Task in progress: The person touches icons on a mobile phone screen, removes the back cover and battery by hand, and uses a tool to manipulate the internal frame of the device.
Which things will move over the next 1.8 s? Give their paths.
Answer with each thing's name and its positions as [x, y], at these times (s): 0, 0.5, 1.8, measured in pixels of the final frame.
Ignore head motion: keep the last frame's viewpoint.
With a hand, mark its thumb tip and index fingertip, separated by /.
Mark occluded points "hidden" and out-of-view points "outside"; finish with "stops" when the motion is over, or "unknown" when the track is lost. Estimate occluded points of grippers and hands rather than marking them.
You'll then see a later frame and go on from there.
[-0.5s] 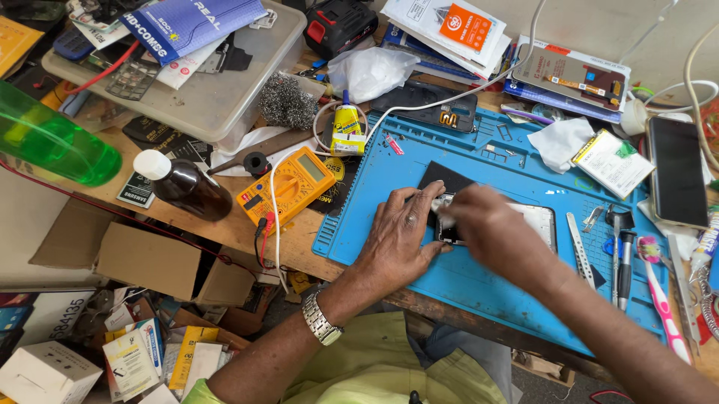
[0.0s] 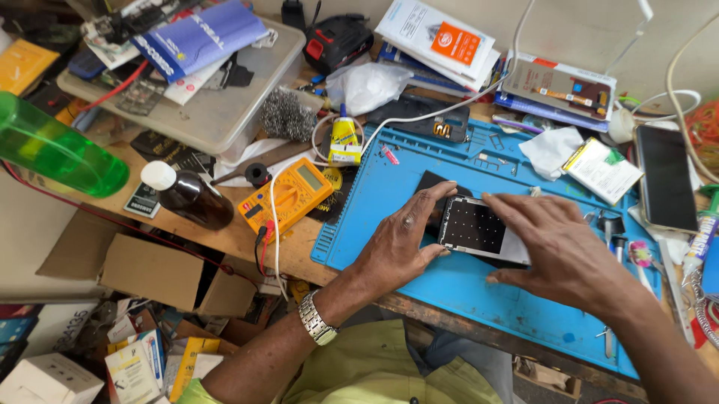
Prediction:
black and silver phone frame: [490, 231] [496, 199] [444, 247]
left hand: [448, 252]/[452, 183] [464, 155]/[469, 145] [477, 205]/[482, 207]
right hand: [491, 272]/[489, 191] [479, 216]/[522, 145] [531, 209]/[527, 201]

